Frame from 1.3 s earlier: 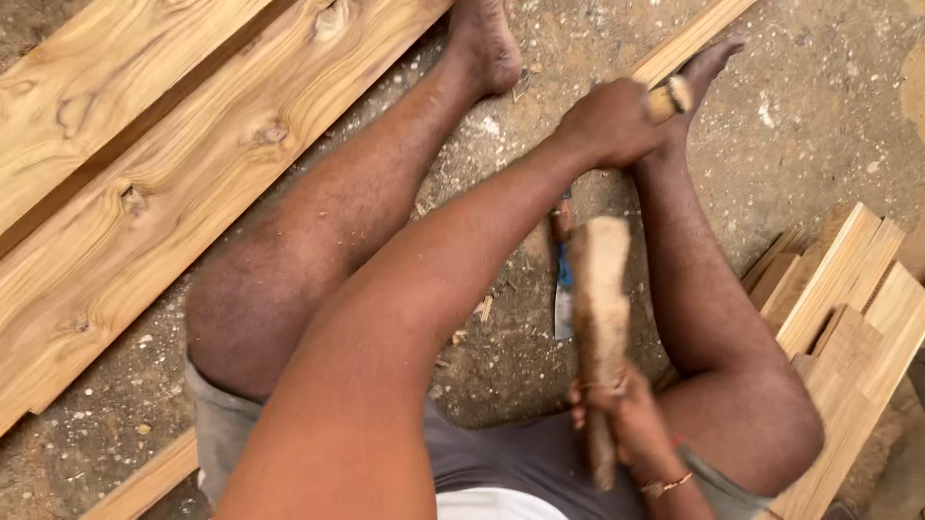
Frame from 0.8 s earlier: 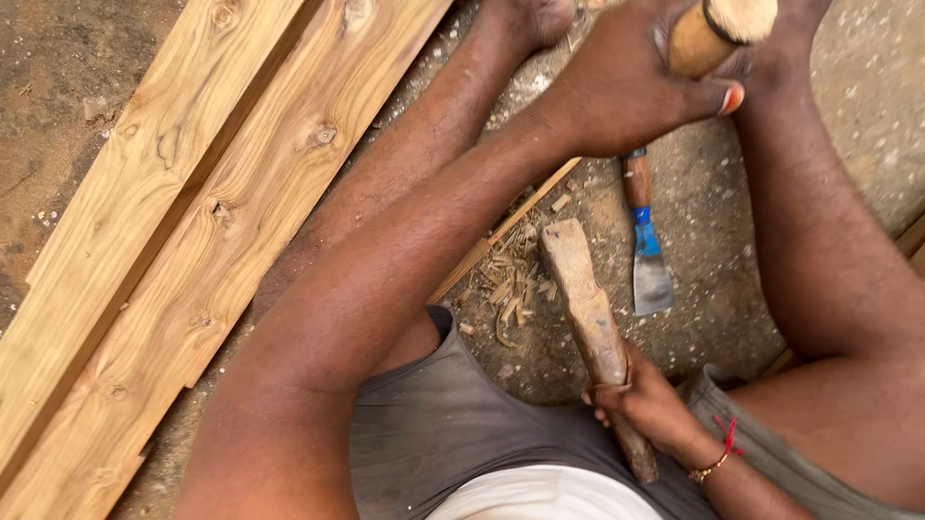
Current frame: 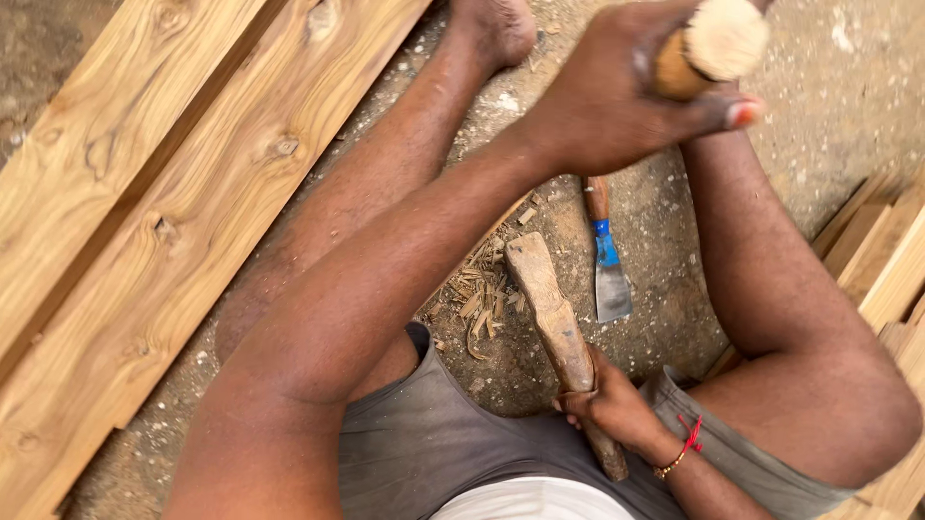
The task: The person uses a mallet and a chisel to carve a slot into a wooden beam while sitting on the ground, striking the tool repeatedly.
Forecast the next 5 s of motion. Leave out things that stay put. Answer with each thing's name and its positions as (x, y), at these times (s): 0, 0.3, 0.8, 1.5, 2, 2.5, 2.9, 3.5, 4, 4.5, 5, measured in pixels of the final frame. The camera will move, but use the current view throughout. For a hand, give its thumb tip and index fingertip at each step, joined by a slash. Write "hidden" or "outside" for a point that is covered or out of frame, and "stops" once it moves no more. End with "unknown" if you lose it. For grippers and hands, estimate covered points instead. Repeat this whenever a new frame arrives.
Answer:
wooden club mallet: (564, 347) (570, 343) (571, 340) (577, 322) (577, 323) (587, 337) (587, 337) (620, 325) (760, 162) outside (861, 267)
chisel with round wooden handle: (694, 58) (716, 33) (695, 30) (609, 111) (600, 114) (619, 108) (655, 92) (704, 115) (653, 145) (669, 109) (685, 83)
left hand: (754, 120)/(754, 25) (761, 94)/(764, 1) (743, 85)/(734, 22) (665, 140)/(626, 133) (650, 145)/(617, 139) (659, 142)/(639, 119) (699, 131)/(698, 82) (726, 155)/(731, 115) (686, 172)/(695, 138) (694, 158)/(694, 111) (691, 129)/(719, 64)
right hand: (562, 401)/(563, 351) (568, 397)/(572, 349) (575, 394)/(574, 341) (566, 381)/(576, 337) (566, 380)/(577, 333) (610, 341)/(635, 294) outside (615, 372)/(651, 304) (820, 276)/(874, 223) (826, 264)/(889, 187) (770, 216)/(847, 90)

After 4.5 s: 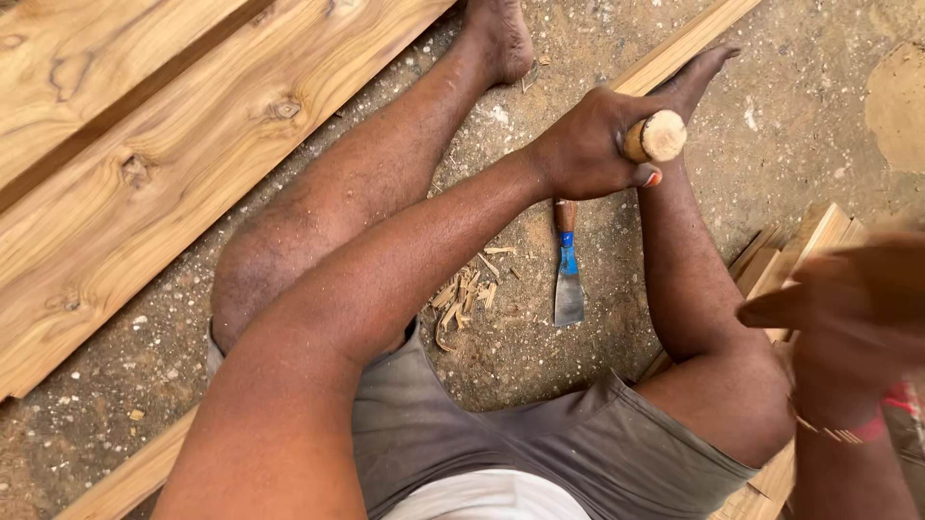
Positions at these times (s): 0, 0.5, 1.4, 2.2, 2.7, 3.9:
wooden club mallet: (860, 286) (780, 280) (693, 274) (540, 325) (857, 232) (542, 351)
chisel with round wooden handle: (646, 140) (659, 123) (537, 217) (669, 91) (658, 94) (641, 87)
left hand: (661, 183)/(666, 145) (659, 161)/(685, 113) (613, 218)/(594, 196) (688, 129)/(704, 66) (667, 131)/(681, 87) (651, 122)/(638, 99)
right hand: (754, 277)/(805, 217) (711, 240)/(778, 144) (652, 340)/(698, 283) (541, 386)/(559, 317) (682, 284)/(709, 234) (546, 426)/(568, 345)

